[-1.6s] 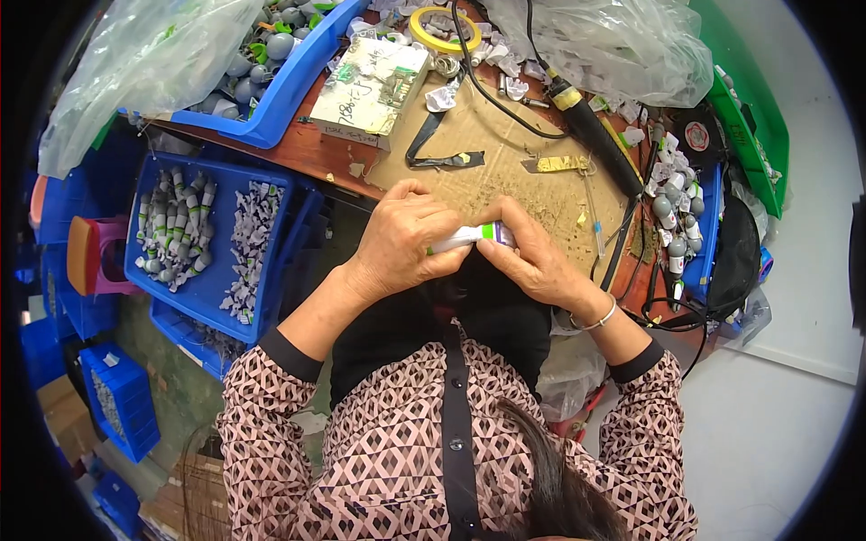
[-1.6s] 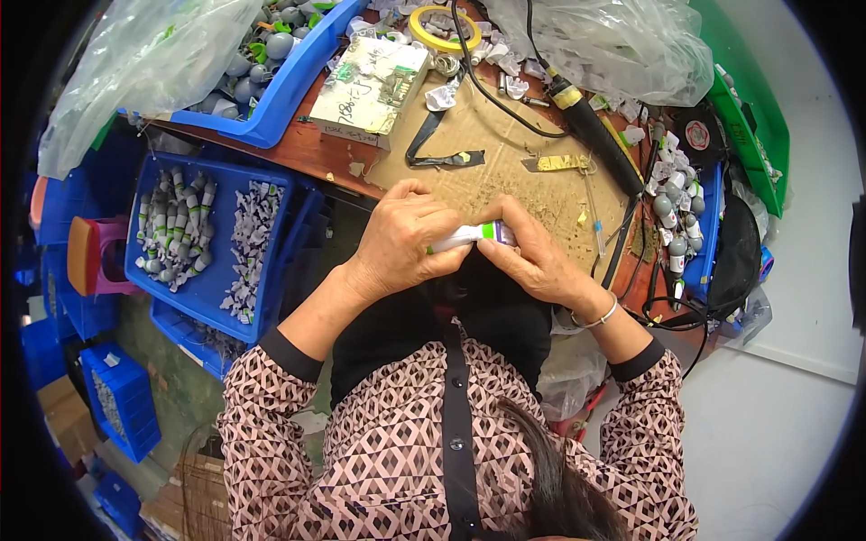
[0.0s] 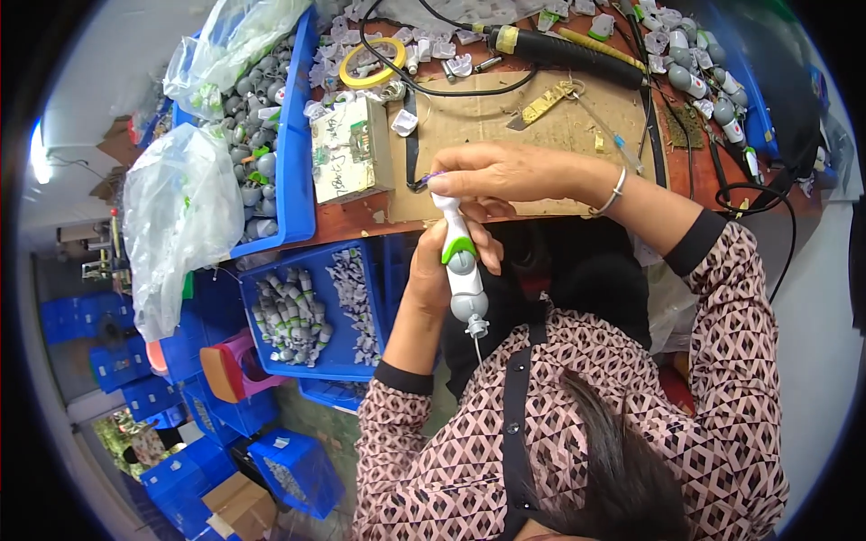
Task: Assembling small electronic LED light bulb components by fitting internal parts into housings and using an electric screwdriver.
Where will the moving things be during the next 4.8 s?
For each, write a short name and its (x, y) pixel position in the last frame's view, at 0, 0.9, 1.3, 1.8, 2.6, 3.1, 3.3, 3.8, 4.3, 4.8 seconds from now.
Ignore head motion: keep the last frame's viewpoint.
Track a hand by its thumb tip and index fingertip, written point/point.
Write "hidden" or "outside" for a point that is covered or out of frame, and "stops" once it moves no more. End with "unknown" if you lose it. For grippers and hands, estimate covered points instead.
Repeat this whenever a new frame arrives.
white and gray toy arm with purple tip: (460, 254) (459, 250) (471, 257) (455, 239) (414, 236) (467, 232) (474, 240) (474, 244) (452, 255) (433, 240)
left hand: (441, 219)/(482, 235) (474, 251)/(459, 243) (485, 258)/(476, 247) (467, 235)/(455, 234) (382, 210)/(419, 215) (479, 231)/(460, 229) (489, 238)/(468, 236) (488, 242)/(472, 239) (430, 222)/(464, 239) (406, 209)/(439, 216)
right hand: (435, 182)/(451, 200) (488, 239)/(504, 230) (511, 249)/(514, 230) (510, 198)/(486, 175) (544, 60)/(535, 28) (486, 218)/(491, 204) (496, 233)/(495, 214) (492, 238)/(501, 219) (408, 186)/(433, 191) (436, 152)/(455, 167)

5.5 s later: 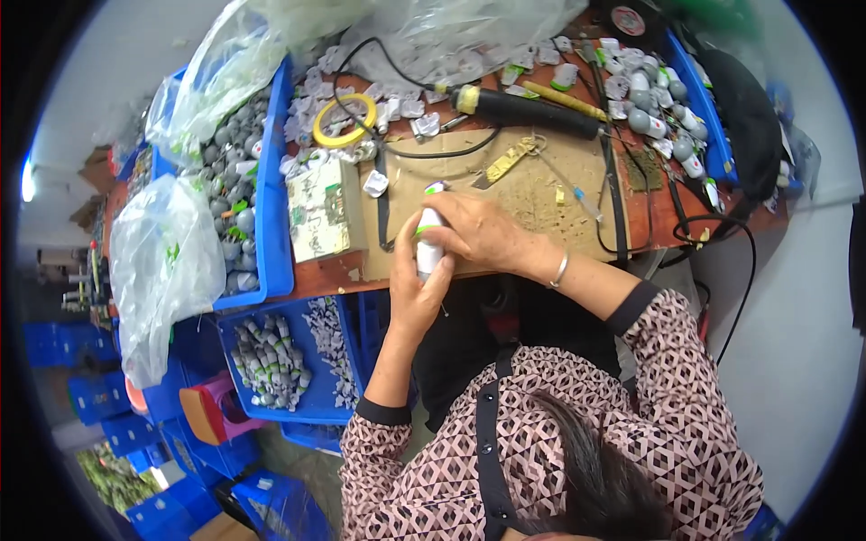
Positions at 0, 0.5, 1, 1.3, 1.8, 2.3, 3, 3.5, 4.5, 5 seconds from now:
white and gray toy arm with purple tip: (429, 238) (415, 242) (407, 237) (409, 242) (408, 233) (414, 238) (400, 256) (431, 176) hidden hidden
small white plastic cover: (429, 254) (414, 256) (588, 296) hidden hidden hidden hidden hidden hidden hidden
left hand: (445, 264)/(417, 219) (436, 257)/(418, 226) (417, 247)/(416, 232) (422, 252)/(421, 232) (417, 247)/(414, 227) (414, 245)/(416, 218) (373, 235)/(403, 220) (394, 176)/(396, 143) (415, 232)/(410, 224) (420, 233)/(413, 224)
right hand: (427, 242)/(427, 208) (418, 254)/(428, 233) (597, 306)/(585, 296) (625, 312)/(628, 308) (637, 322)/(638, 319) (620, 354)/(626, 346) (310, 152)/(311, 138) (463, 207)/(462, 170) outside (494, 158)/(485, 153)

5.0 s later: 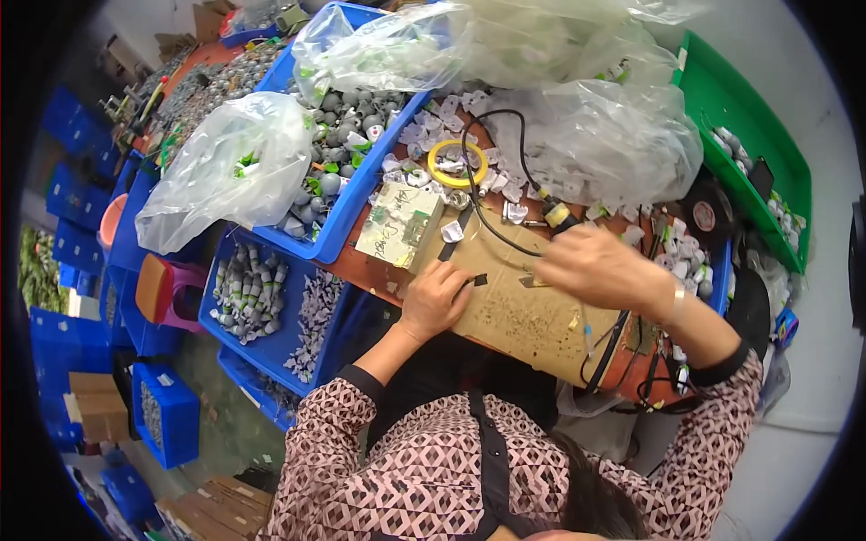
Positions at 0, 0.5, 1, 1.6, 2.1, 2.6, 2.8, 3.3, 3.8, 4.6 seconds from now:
black smartphone: (760, 179) (760, 179) (756, 175) (752, 171) (759, 175) (761, 164) (768, 155) (754, 129) (755, 124) hidden
right hand: (561, 275)/(558, 269) (527, 279)/(537, 275) (759, 171)/(762, 183) (765, 184)/(765, 188) (770, 184)/(767, 184) (771, 180)/(776, 168) (778, 176)/(785, 163) (771, 157)/(769, 140) (760, 147)/(761, 128) (764, 155)/(766, 153)

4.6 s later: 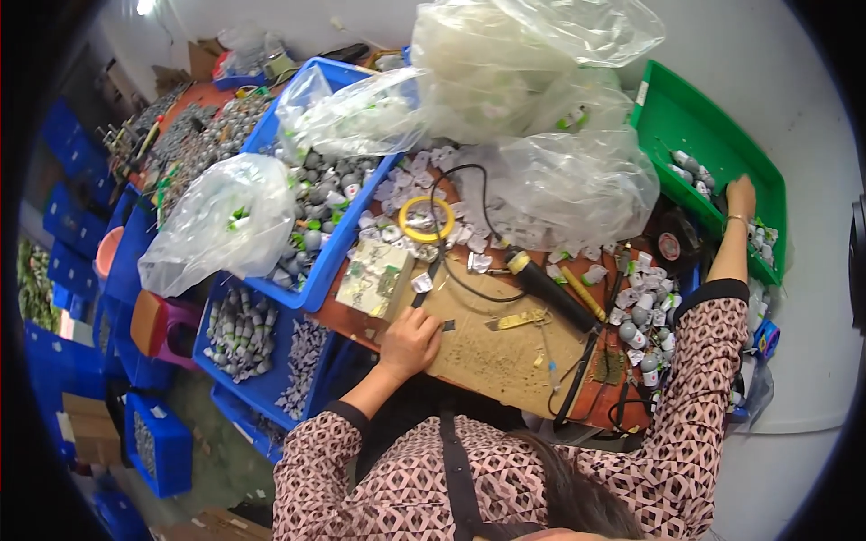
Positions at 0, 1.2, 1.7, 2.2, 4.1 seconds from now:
left hand: (437, 330)/(435, 325) (439, 335)/(440, 329) (307, 246)/(310, 223) (215, 237)/(206, 219) (249, 250)/(233, 231)
right hand: (733, 176)/(736, 173) (528, 216)/(513, 199) (425, 223)/(421, 215) (348, 290)/(335, 282) (361, 144)/(360, 134)

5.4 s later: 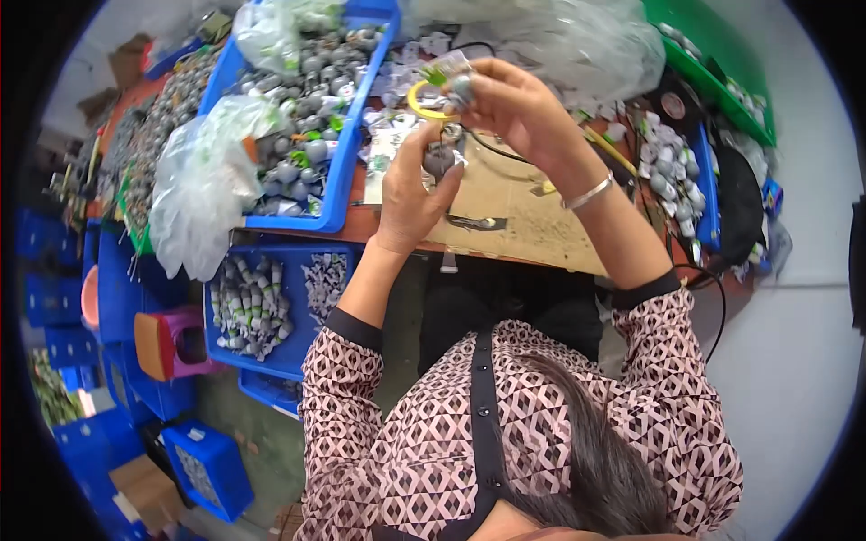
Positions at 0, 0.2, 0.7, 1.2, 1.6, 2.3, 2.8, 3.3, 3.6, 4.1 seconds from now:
yellow tape roll: (436, 99) (436, 99) (436, 99) (440, 73) (447, 88) stops
wired gray balls with green and white end: (449, 119) (526, 200) (523, 208) (527, 209) stops
left hand: (458, 169)/(438, 130) (503, 222)/(511, 199) (498, 218)/(504, 197) (502, 219)/(504, 198) stops
right hand: (479, 75)/(460, 74) (561, 176)/(557, 170) (499, 133)/(494, 123) (445, 89)/(431, 71) (412, 108)/(403, 101) (415, 68)/(410, 55) (397, 123)/(383, 126) (398, 137)/(385, 146) (393, 124)/(383, 120) (411, 71)/(404, 71)

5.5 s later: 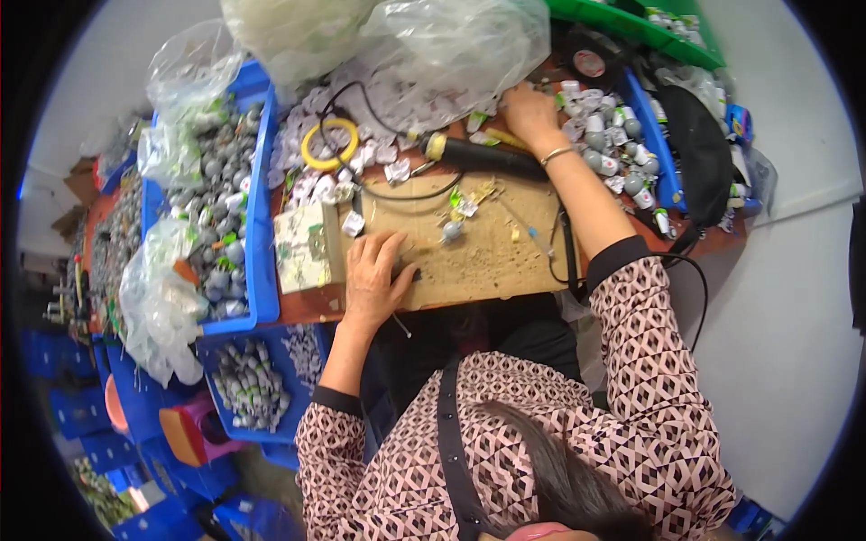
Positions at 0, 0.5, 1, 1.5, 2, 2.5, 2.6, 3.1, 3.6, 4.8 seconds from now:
wired gray balls with green and white end: (428, 245) (421, 230) (420, 230) (420, 230) (420, 230) (420, 230) (420, 230) (420, 230) (420, 230) (418, 210)
tiny red plastic insert: hidden hidden hidden hidden (474, 247) (461, 256) (462, 253) (453, 264) (450, 265) (435, 263)
left hand: (406, 266)/(402, 235) (395, 248)/(382, 219) (421, 265)/(418, 244) (434, 270)/(434, 256) (442, 270)/(434, 246) (450, 275)/(440, 255) (452, 275)/(442, 255) (450, 275)/(442, 253) (449, 274)/(440, 254) (418, 239)/(408, 199)
right hand: (511, 100)/(514, 100) (461, 259)/(458, 247) (474, 231)/(470, 214) (503, 216)/(482, 231) (479, 248)/(473, 243) (464, 255)/(456, 253) (466, 257)/(462, 255) (474, 257)/(466, 248) (477, 259)/(456, 256) (423, 207)/(428, 212)

